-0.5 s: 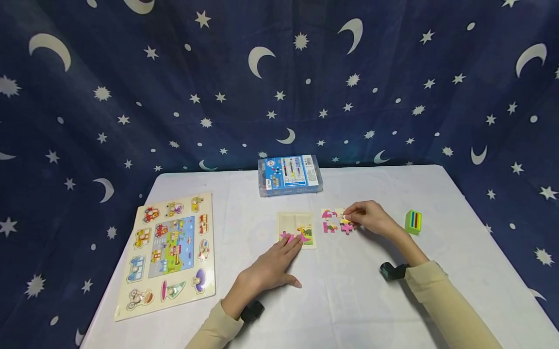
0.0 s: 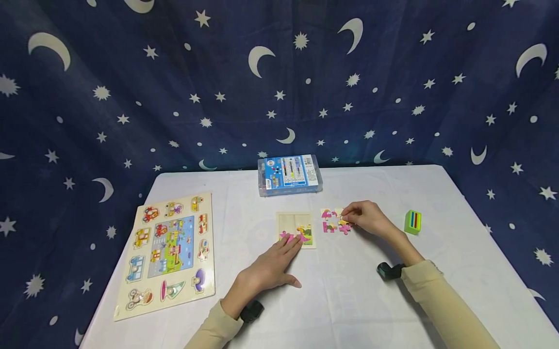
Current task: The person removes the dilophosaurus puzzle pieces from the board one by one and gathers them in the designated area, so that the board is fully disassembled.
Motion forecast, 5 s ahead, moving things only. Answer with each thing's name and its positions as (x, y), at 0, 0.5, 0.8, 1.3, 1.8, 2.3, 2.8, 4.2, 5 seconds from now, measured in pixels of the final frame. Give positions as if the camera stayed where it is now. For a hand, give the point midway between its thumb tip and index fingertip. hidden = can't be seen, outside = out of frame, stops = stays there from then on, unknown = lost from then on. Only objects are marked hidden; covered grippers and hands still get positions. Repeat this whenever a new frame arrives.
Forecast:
yellow and green jigsaw edge piece: (305, 231) (305, 231) (305, 231) (305, 231) (305, 231) (305, 230) (308, 230) (359, 225) (357, 225)
right hand: (346, 218) (348, 218) (342, 218) (319, 224) (312, 227) (312, 228) (315, 226) (365, 219) (364, 220)

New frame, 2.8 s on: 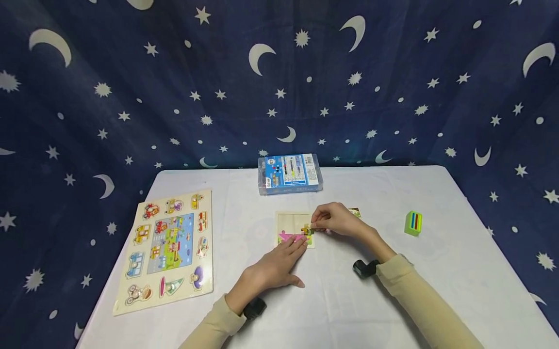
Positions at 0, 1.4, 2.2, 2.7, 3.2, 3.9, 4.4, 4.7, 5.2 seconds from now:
yellow and green jigsaw edge piece: (307, 230) (359, 225) stops
right hand: (315, 226) (366, 220) (364, 220) (349, 220) (325, 225) (308, 233) (308, 233) (309, 234) (321, 232)

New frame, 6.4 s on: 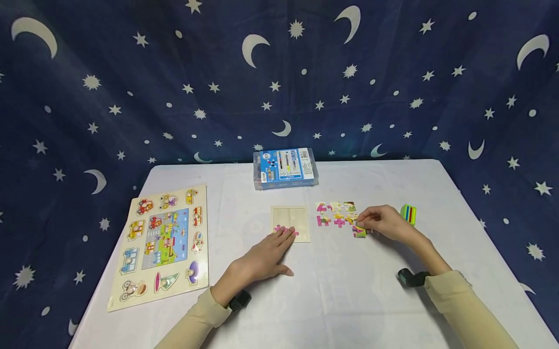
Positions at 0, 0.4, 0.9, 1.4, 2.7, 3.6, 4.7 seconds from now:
right hand: (361, 225) (362, 225) (361, 226) (363, 231) (364, 234) (332, 226) (295, 233)

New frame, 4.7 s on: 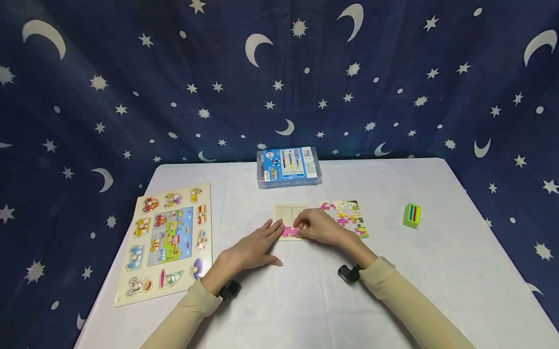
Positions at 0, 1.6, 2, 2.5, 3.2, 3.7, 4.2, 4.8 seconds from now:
pink jigsaw edge piece: (294, 232) (340, 232) (347, 232) (347, 231) (346, 232) (344, 233) hidden hidden
right hand: (298, 232) (347, 228) (353, 228) (352, 228) (347, 225) (328, 221) (304, 223) unknown

